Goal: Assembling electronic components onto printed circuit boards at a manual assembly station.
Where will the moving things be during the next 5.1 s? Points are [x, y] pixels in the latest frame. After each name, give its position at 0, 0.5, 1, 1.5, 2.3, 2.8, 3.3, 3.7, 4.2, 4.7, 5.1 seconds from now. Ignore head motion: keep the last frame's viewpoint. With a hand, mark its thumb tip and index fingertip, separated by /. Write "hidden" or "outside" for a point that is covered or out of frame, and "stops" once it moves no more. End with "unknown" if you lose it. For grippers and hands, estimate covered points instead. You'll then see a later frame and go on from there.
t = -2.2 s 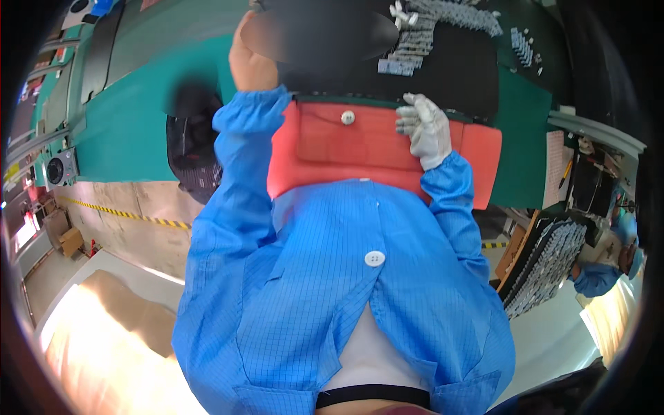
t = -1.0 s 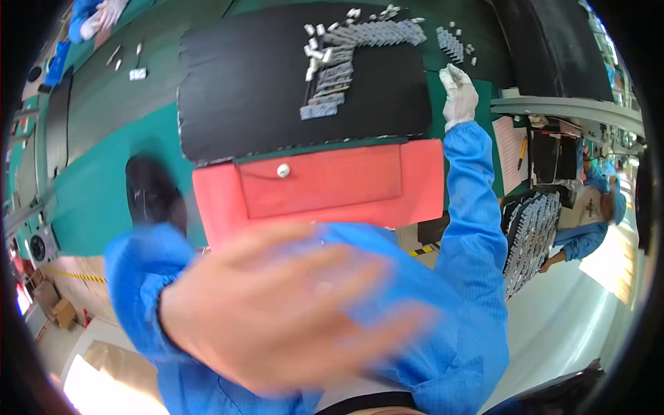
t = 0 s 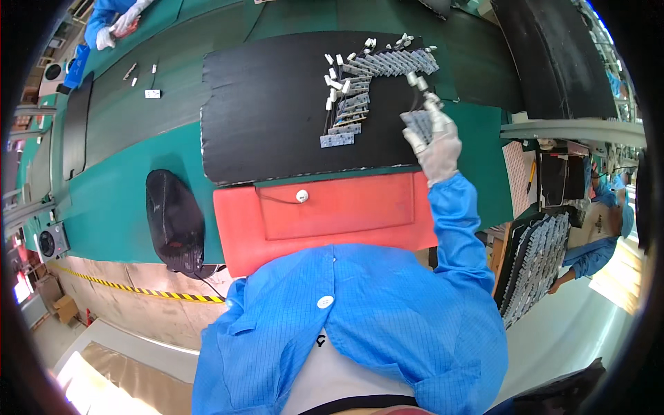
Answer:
bunch of LED circuit boards with wires: [419, 124] [397, 144] stops
LED circuit board with white connector: [337, 140] [337, 140] [323, 199] [333, 181] [343, 184] [342, 184] [344, 179] [205, 131] hidden hidden hidden
LED circuit board with white connector: [344, 130] [344, 130] [344, 130] [344, 130] [344, 130] [344, 130] [344, 130] [344, 130] [318, 206] [339, 182] [351, 189]
left hand: [251, 270]/[249, 262] [264, 286]/[265, 277] [303, 194]/[312, 174] [304, 191]/[304, 185] [312, 201]/[313, 195] [308, 201]/[311, 195] [315, 201]/[315, 193] [212, 152]/[207, 140] [304, 189]/[316, 180] [307, 193]/[305, 184] [309, 200]/[306, 194]
right hand: [414, 127]/[431, 101] [334, 153]/[337, 131] [327, 200]/[326, 197] [340, 196]/[329, 174] [354, 183]/[350, 181] [353, 180]/[350, 181] [353, 180]/[350, 169] [340, 138]/[337, 125] [319, 212]/[318, 208] [334, 207]/[321, 181] [352, 197]/[345, 187]

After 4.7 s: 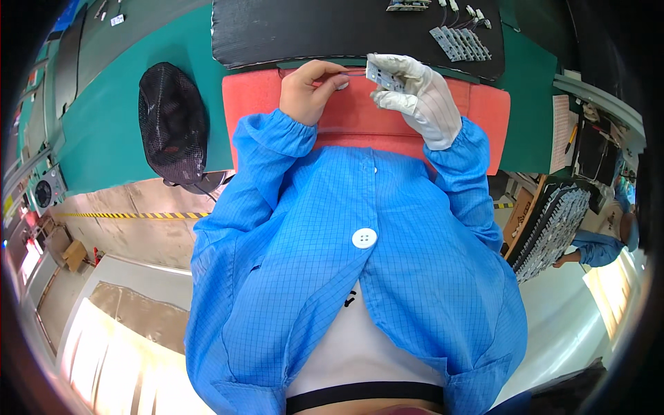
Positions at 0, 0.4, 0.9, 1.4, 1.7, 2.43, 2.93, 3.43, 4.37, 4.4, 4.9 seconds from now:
LED circuit board with white connector: [385, 76] [399, 86] [389, 76] [392, 68] [331, 45] hidden hidden hidden hidden hidden hidden
LED circuit board with white connector: [408, 7] [408, 7] [408, 7] [408, 7] [408, 7] [365, 93] [380, 74] [387, 84] [391, 69] [391, 68] [367, 59]
left hand: [345, 81]/[343, 71] [347, 90]/[345, 82] [346, 87]/[348, 78] [347, 87]/[348, 76] [293, 44]/[293, 38] [338, 77]/[349, 66] [336, 78]/[337, 72] [342, 85]/[344, 77] [351, 86]/[345, 80] [352, 86]/[347, 79] [334, 61]/[333, 55]
right hand: [385, 97]/[370, 63] [408, 90]/[401, 74] [405, 66]/[398, 71] [413, 62]/[404, 64] [423, 51]/[438, 40] [381, 99]/[377, 86] [391, 92]/[385, 66] [401, 98]/[395, 77] [414, 70]/[403, 66] [415, 69]/[404, 66] [437, 51]/[461, 35]

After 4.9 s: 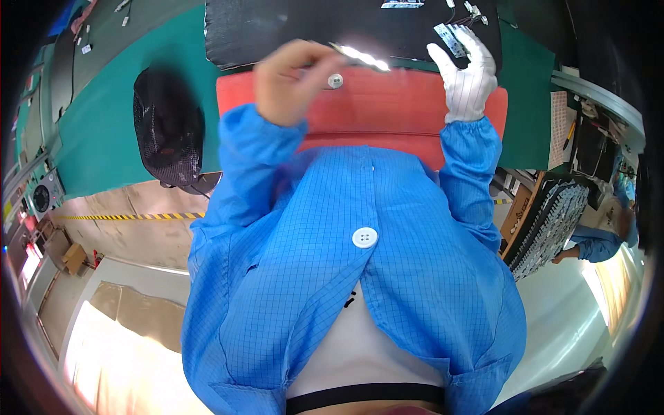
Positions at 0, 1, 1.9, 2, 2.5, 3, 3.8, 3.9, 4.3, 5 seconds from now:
bunch of LED circuit boards with wires: [454, 39] [401, 55] [394, 82] [391, 81] [392, 97] [385, 120] [388, 126] [391, 121] [402, 112] [403, 110]
LED circuit board with white connector: hidden hidden hidden hidden [385, 68] [377, 74] [377, 103] [380, 94] [382, 79] [382, 76]
left hand: [327, 60]/[327, 54] [248, 50]/[248, 40] [352, 89]/[365, 82] [351, 91]/[363, 88] [349, 109]/[346, 100] [343, 95]/[337, 83] [349, 99]/[344, 81] [347, 96]/[342, 80] [339, 92]/[344, 83] [335, 90]/[343, 81]
right hand: [433, 48]/[457, 32] [391, 63]/[415, 38] [424, 69]/[380, 62] [431, 60]/[382, 58] [418, 58]/[383, 73] [390, 86]/[371, 95] [392, 110]/[386, 86] [399, 99]/[388, 87] [409, 68]/[396, 104] [411, 71]/[395, 93]

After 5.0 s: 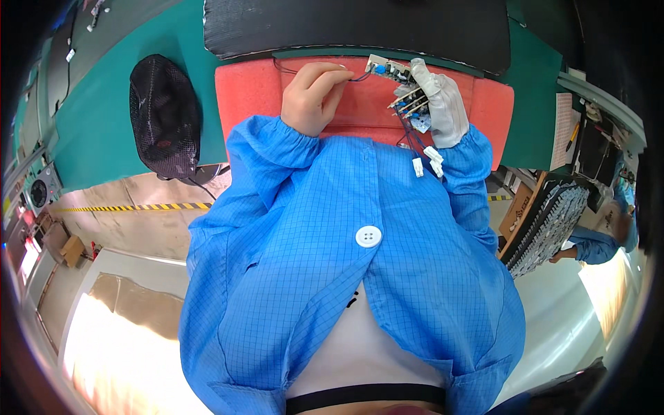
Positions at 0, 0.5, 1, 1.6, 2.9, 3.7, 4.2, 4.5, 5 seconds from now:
bunch of LED circuit boards with wires: [412, 106] [414, 106] [408, 79] [410, 93] [398, 116] [411, 108] stops
LED circuit board with white connector: hidden hidden hidden [409, 66] [393, 88] [399, 67] stops
left hand: [339, 82]/[348, 73] [353, 83]/[354, 72] [220, 3]/outside [365, 83]/[367, 73] [341, 80]/[343, 72] [344, 76]/[346, 69] stops
right hand: [420, 66]/[401, 87] [419, 67]/[401, 79] [428, 67]/[404, 54] [429, 77]/[415, 47] [403, 100]/[392, 76] [427, 63]/[396, 74] [425, 63]/[398, 69] stops

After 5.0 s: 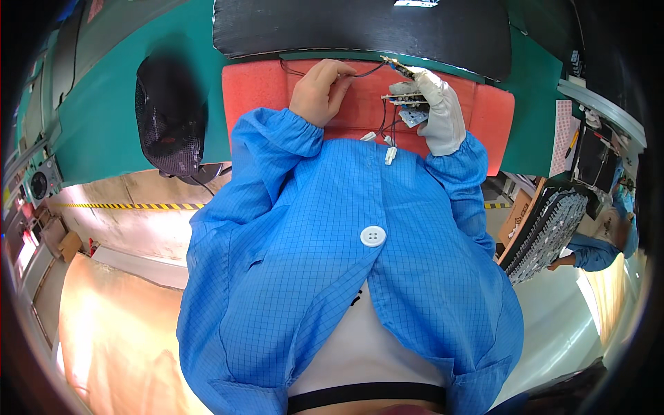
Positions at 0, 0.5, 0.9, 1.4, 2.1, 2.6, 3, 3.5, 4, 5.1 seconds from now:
bunch of LED circuit boards with wires: [410, 108] [409, 108] [408, 108] [408, 108] [407, 111] [398, 129] [407, 117] [413, 116] stops
LED circuit board with white connector: [399, 67] [399, 68] [399, 67] [398, 67] [400, 68] [385, 104] [392, 78] [393, 74] stops
right hand: [425, 70]/[400, 73] [424, 70]/[399, 72] [425, 70]/[399, 73] [423, 71]/[399, 73] [415, 84]/[397, 76] [393, 118]/[393, 89] [410, 84]/[397, 87] [421, 67]/[400, 95] [426, 72]/[404, 84] [426, 68]/[404, 88]

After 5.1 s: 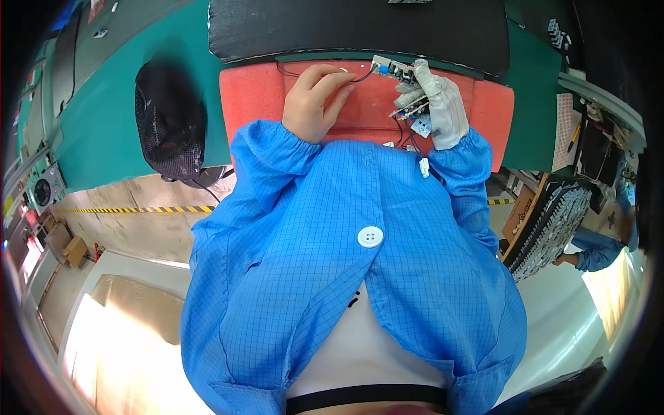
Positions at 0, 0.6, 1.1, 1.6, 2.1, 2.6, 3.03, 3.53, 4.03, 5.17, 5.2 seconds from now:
bunch of LED circuit boards with wires: [414, 113] [414, 110] [411, 109] [411, 109] [414, 108] [422, 74] [409, 81] [403, 113] [419, 112] [419, 105] [420, 104]
LED circuit board with white connector: [393, 70] [394, 65] [390, 65] [390, 62] [393, 62] outside hidden hidden hidden hidden hidden
LED circuit board with white connector: hidden hidden hidden hidden hidden hidden [406, 58] [395, 66] stops
left hand: [350, 89]/[351, 76] [346, 80]/[345, 71] [345, 80]/[342, 71] [345, 80]/[345, 71] [356, 81]/[355, 72] outside [358, 84]/[364, 85] [341, 67]/[345, 61] [342, 80]/[345, 73] [345, 84]/[345, 66] [345, 81]/[344, 66]
right hand: [423, 65]/[402, 85] [423, 67]/[404, 79] [417, 55]/[399, 79] [420, 58]/[400, 76] [419, 66]/[404, 71] [440, 60]/[426, 41] [425, 53]/[406, 41] [401, 81]/[395, 55] [415, 71]/[407, 68] [425, 59]/[412, 57] [428, 58]/[414, 55]

